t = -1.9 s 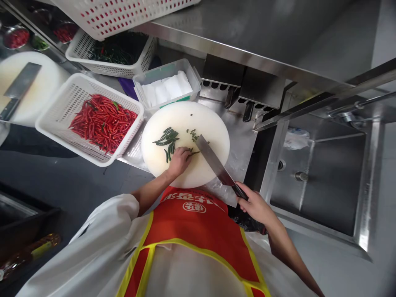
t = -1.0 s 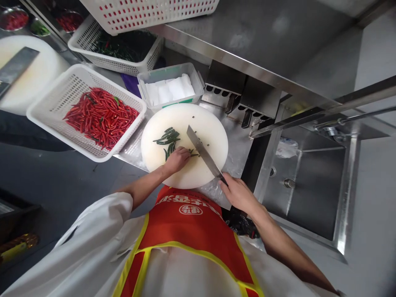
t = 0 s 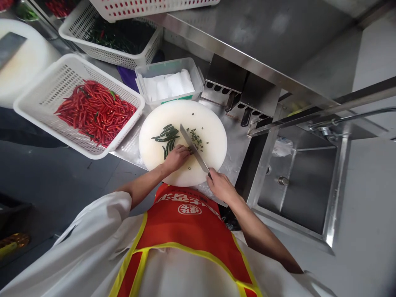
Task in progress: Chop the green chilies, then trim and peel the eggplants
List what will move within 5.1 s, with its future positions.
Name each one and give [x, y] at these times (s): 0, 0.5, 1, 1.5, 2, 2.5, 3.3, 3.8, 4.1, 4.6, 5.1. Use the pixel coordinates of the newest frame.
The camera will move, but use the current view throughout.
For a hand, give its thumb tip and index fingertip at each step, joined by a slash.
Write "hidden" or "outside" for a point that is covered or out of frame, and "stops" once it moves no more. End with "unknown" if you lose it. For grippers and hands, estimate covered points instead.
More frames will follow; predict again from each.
steel cleaver: [195, 150] [199, 147] [205, 151] [202, 148] [199, 148] [205, 155] [196, 148] [201, 155] [195, 146] [195, 148] [194, 151]
right hand: [210, 177]/[209, 177] [213, 169]/[211, 169] [220, 172]/[221, 175] [215, 169]/[215, 173] [213, 171]/[213, 173] [219, 177]/[220, 181] [209, 169]/[208, 171] [216, 178]/[216, 182] [208, 169]/[207, 171] [207, 171]/[207, 174] [209, 175]/[208, 177]

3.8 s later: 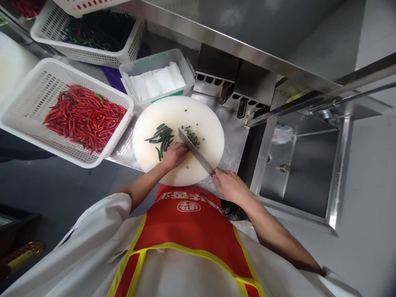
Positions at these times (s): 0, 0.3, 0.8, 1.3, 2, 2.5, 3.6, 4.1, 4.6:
steel cleaver: [197, 153] [191, 144] [191, 146] [190, 149] [193, 151] [191, 149] [198, 166] [196, 150] [196, 148]
larger bunch of green chilies: [161, 137] [161, 137] [161, 137] [161, 137] [161, 137] [161, 137] [165, 140] [169, 145] [170, 144]
left hand: [188, 151]/[188, 152] [188, 152]/[189, 152] [189, 154]/[190, 154] [189, 155]/[190, 156] [187, 156]/[189, 156] [187, 156]/[189, 156] [168, 137]/[166, 133] [173, 140]/[174, 141] [172, 135]/[174, 135]
right hand: [214, 176]/[215, 180] [205, 166]/[206, 169] [205, 168]/[206, 171] [207, 172]/[207, 174] [209, 172]/[210, 176] [206, 170]/[207, 175] [215, 187]/[219, 194] [209, 172]/[211, 177] [209, 169]/[210, 175]

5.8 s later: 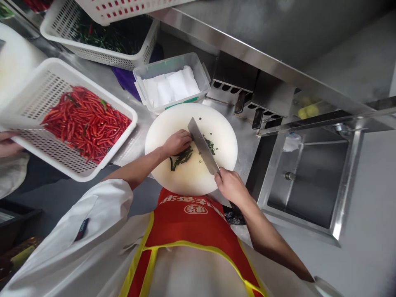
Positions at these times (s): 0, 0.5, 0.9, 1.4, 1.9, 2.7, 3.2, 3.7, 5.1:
steel cleaver: [204, 148] [199, 141] [196, 137] [200, 138] [196, 135] [199, 136] [194, 136] [193, 132] [201, 138]
right hand: [218, 174]/[219, 180] [214, 165]/[214, 169] [208, 161]/[209, 165] [213, 161]/[213, 167] [209, 160]/[208, 163] [212, 160]/[212, 165] [208, 160]/[208, 163] [206, 155]/[206, 160] [215, 161]/[217, 168]

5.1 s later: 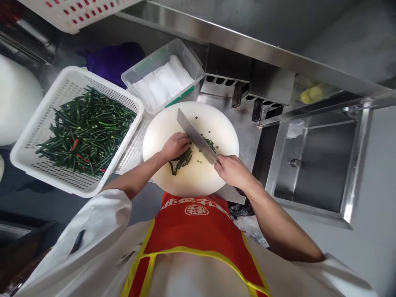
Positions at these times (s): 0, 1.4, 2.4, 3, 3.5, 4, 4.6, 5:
steel cleaver: [199, 139] [190, 138] [196, 149] [187, 142] [205, 159] [194, 152] [199, 159] [200, 160]
left hand: [189, 144]/[190, 145] [184, 145]/[183, 145] [188, 157]/[189, 157] [189, 157]/[189, 158] stops
right hand: [216, 161]/[218, 168] [209, 157]/[211, 162] [216, 169]/[217, 172] [207, 163]/[208, 166] [229, 183]/[231, 188] [216, 174]/[217, 178] [218, 179]/[219, 184] [219, 181]/[221, 186]

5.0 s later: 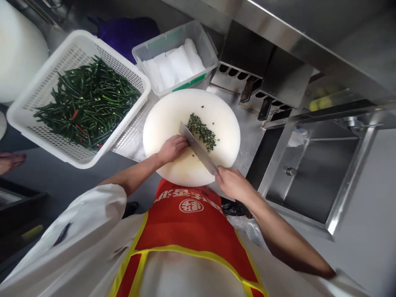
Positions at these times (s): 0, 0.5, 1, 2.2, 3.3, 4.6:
steel cleaver: [199, 149] [197, 149] [188, 141] [195, 153] [187, 150] [182, 149]
larger bunch of green chilies: [184, 145] [182, 147] [182, 147] [180, 148] [177, 149] [175, 151]
left hand: [187, 148]/[188, 148] [185, 152]/[185, 150] [184, 149]/[185, 149] [182, 150]/[183, 149] [180, 151]/[182, 151] [178, 154]/[180, 154]
right hand: [215, 172]/[215, 177] [218, 174]/[219, 178] [209, 167]/[209, 170] [211, 175]/[211, 179] [205, 173]/[206, 176] [202, 170]/[204, 173]

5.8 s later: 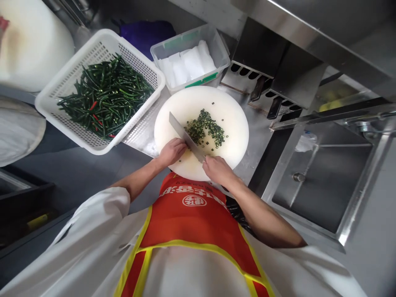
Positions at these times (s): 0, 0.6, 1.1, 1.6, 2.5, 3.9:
steel cleaver: [187, 139] [191, 149] [188, 144] [191, 145] [184, 144] [179, 147]
larger bunch of green chilies: [183, 146] [180, 148] [178, 149] [180, 148] [180, 149] [177, 152]
left hand: [185, 149]/[187, 148] [184, 150]/[186, 150] [176, 151]/[176, 151] [184, 151]/[184, 151] [182, 153]/[184, 152] [179, 157]/[181, 156]
right hand: [204, 163]/[205, 165] [208, 170]/[209, 174] [206, 167]/[207, 170] [208, 169]/[208, 173] [202, 168]/[203, 170] [201, 170]/[201, 172]

